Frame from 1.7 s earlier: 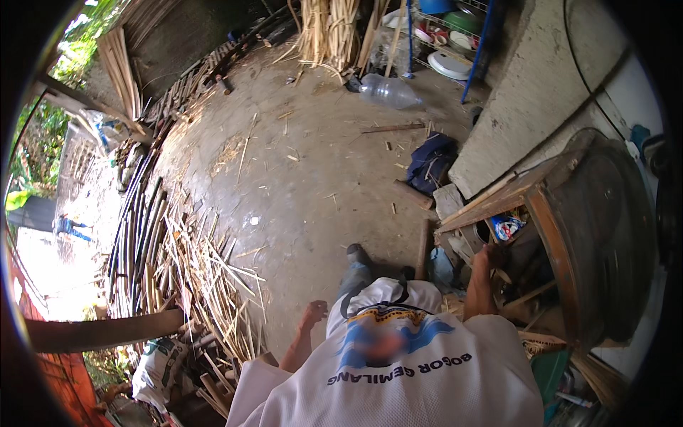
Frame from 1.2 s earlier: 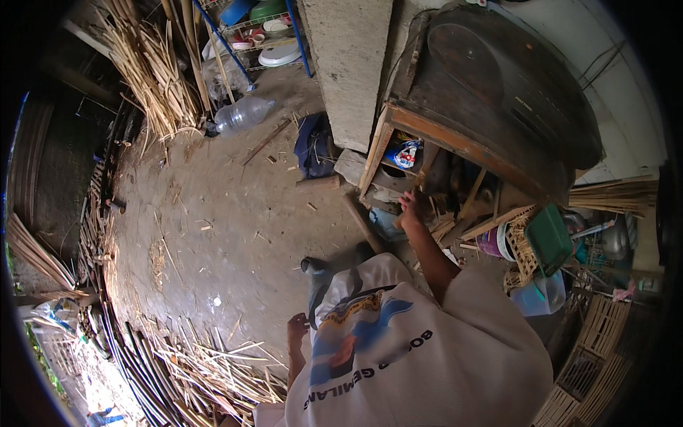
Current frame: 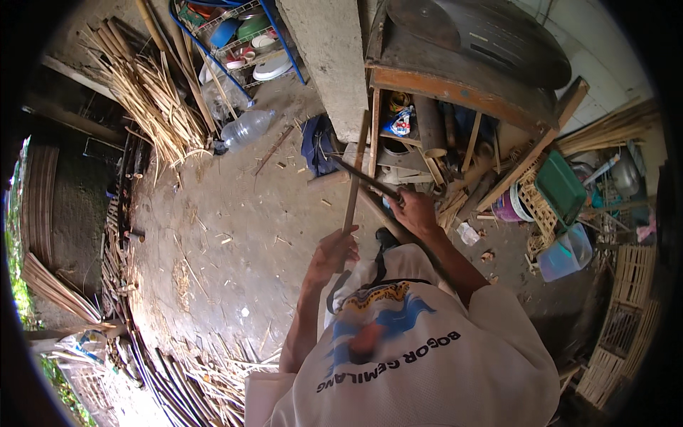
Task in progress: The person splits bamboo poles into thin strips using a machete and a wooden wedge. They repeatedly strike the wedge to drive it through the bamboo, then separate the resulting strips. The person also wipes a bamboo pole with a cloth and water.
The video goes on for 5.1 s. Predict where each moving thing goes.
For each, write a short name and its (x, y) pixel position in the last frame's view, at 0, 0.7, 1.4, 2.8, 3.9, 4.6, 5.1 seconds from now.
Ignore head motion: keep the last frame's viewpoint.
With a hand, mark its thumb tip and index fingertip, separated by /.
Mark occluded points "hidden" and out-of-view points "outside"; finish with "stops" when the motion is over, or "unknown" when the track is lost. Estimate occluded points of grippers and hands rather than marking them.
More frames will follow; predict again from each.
machete: (369, 180) (422, 207) (437, 220) (404, 231) (364, 255) (377, 242) (440, 242)
flat bamboo strip: (354, 187) (350, 266) (374, 272) (375, 298) (366, 272) (359, 281) (368, 284)
left hand: (352, 240)/(356, 228) (330, 308)/(334, 297) (350, 314)/(356, 305) (337, 325)/(356, 315) (356, 303)/(362, 288) (351, 312)/(357, 300) (347, 320)/(351, 302)
right hand: (389, 202)/(398, 198) (422, 235)/(431, 236) (444, 250)/(451, 250) (408, 271)/(417, 264) (392, 266)/(399, 260) (401, 262)/(405, 257) (429, 244)/(435, 246)

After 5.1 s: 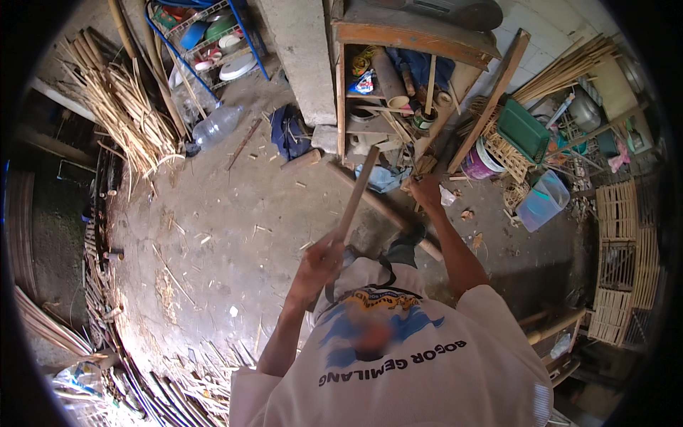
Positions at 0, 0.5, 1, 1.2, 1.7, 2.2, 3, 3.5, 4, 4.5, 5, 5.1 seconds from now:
machete: (414, 176) (357, 182) (347, 197) (429, 174) (366, 166) (351, 189) (390, 179) (387, 180) (362, 171) (408, 169) (379, 166) (356, 214)
flat bamboo strip: (353, 205) (344, 207) (342, 205) (357, 215) (298, 224) (290, 184) (349, 201) (355, 211) (349, 211) (338, 199) (339, 208) (340, 206)
left hand: (340, 246)/(340, 233) (336, 247)/(337, 238) (335, 246)/(336, 237) (337, 261)/(340, 254) (313, 230)/(335, 224) (300, 210)/(309, 205) (344, 245)/(341, 227) (344, 258)/(345, 240) (336, 260)/(337, 243) (332, 249)/(334, 241) (331, 252)/(332, 245) (332, 254)/(332, 246)
right hand: (404, 179)/(410, 182) (378, 208)/(380, 200) (377, 206)/(377, 197) (420, 182)/(426, 182) (364, 198)/(365, 205) (350, 212)/(360, 220) (382, 196)/(386, 195) (388, 198)/(395, 197) (380, 196)/(385, 194) (402, 185)/(409, 190) (393, 209)/(403, 205) (385, 227)/(394, 218)

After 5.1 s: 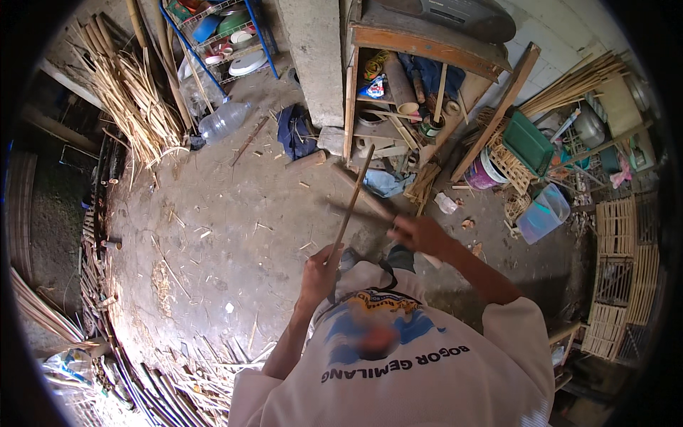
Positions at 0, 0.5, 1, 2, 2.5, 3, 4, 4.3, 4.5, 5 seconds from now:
machete: (365, 217) (373, 195) (386, 183) (386, 185) (399, 197) (393, 188) (444, 201) (403, 220) (449, 205) (381, 175)
flat bamboo strip: (350, 207) (353, 216) (352, 224) (352, 215) (358, 211) (354, 222) (375, 207) (368, 206) (368, 213) (331, 195)
left hand: (339, 255)/(339, 247) (336, 254)/(339, 250) (340, 257)/(342, 252) (341, 248)/(340, 240) (338, 255)/(341, 250) (336, 251)/(333, 250) (338, 247)/(336, 246) (333, 243)/(333, 236) (335, 249)/(333, 244) (328, 222)/(319, 213)
right hand: (393, 231)/(402, 223) (396, 222)/(406, 220) (399, 219)/(409, 216) (402, 221)/(412, 221) (417, 208)/(424, 211) (407, 222)/(414, 221) (436, 211)/(439, 217) (412, 235)/(420, 236) (441, 215)/(443, 221) (380, 208)/(389, 206)

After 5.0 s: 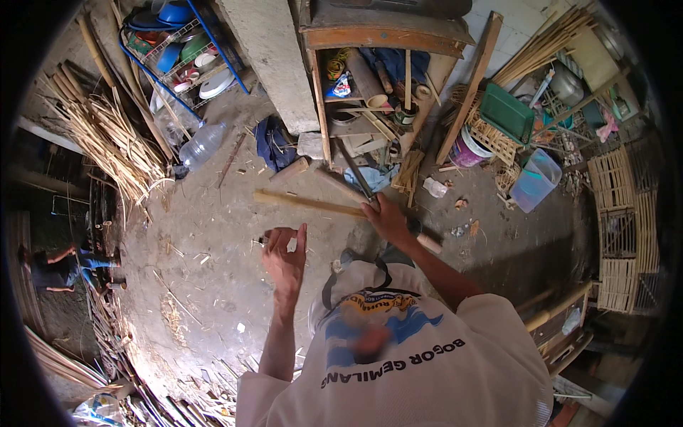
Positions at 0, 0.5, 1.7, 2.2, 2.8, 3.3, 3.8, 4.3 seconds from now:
machete: (357, 174) (330, 175) (403, 182) (345, 197) (358, 173) (366, 98) (361, 104) hidden
flat bamboo strip: (312, 203) (282, 184) (343, 207) (328, 210) (334, 168) (356, 99) hidden hidden
left hand: (310, 231)/(299, 225) (290, 217)/(303, 215) (324, 252)/(330, 254) (314, 252)/(314, 258) (323, 206)/(315, 197) (292, 224)/(286, 221) (325, 305)/(326, 307) (276, 253)/(285, 255)
right hand: (362, 207)/(371, 203) (344, 210)/(354, 206) (395, 201)/(403, 197) (374, 211)/(380, 210) (354, 179)/(357, 190) (359, 92)/(363, 95) (356, 91)/(360, 86) (369, 91)/(372, 85)

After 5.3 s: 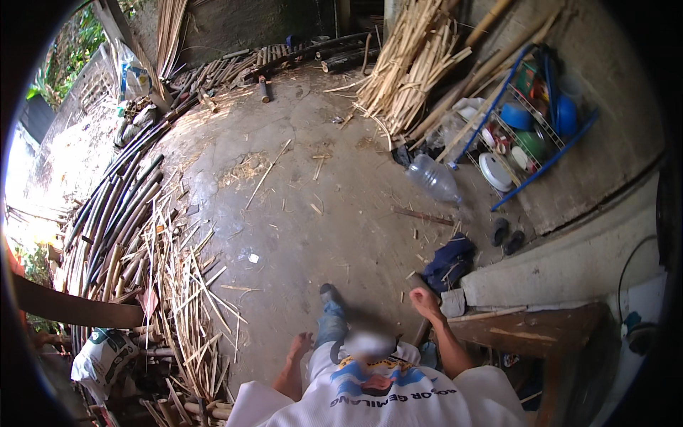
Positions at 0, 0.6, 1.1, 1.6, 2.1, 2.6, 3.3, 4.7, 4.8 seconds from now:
left hand: (311, 334)/(312, 335) (266, 290)/(274, 300) (257, 213)/(260, 219) (250, 173)/(253, 181) (247, 101)/(248, 107) (257, 83)/(257, 88) (265, 49)/(265, 53) (288, 26)/(289, 28) (289, 27)/(290, 28)
right hand: (411, 297)/(412, 296) (386, 269)/(387, 273) (343, 156)/(344, 159) (328, 121)/(330, 124) (318, 109)/(319, 112) (318, 54)/(318, 56) (323, 41)/(323, 42) outside outside

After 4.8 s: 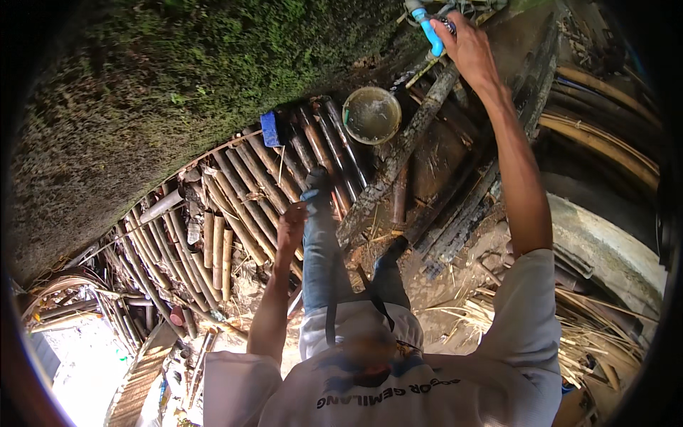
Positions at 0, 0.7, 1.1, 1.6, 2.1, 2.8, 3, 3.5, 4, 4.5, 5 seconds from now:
small bucket with wire handle: (371, 115) (371, 115) (371, 115) (370, 113) (369, 119) (432, 207) (448, 245) (459, 296) (451, 316) (420, 291) (382, 263)
left hand: (303, 212)/(305, 205) (325, 211)/(322, 202) (315, 210)/(306, 193) (317, 208)/(305, 192) (329, 197)/(316, 183) (299, 404)/(299, 401) (349, 411)/(352, 409) (332, 404)/(333, 401) (338, 413)/(338, 410) (365, 407)/(366, 403) (381, 383)/(379, 387)
right hand: (432, 25)/(447, 24) (465, 16)/(477, 20) (359, 147)/(363, 143) (362, 126)/(368, 128) (391, 113)/(395, 119) (472, 194)/(477, 204) (482, 237)/(485, 245) (489, 300)/(490, 306) (479, 318)/(480, 323) (439, 294)/(443, 299) (401, 261)/(404, 266)

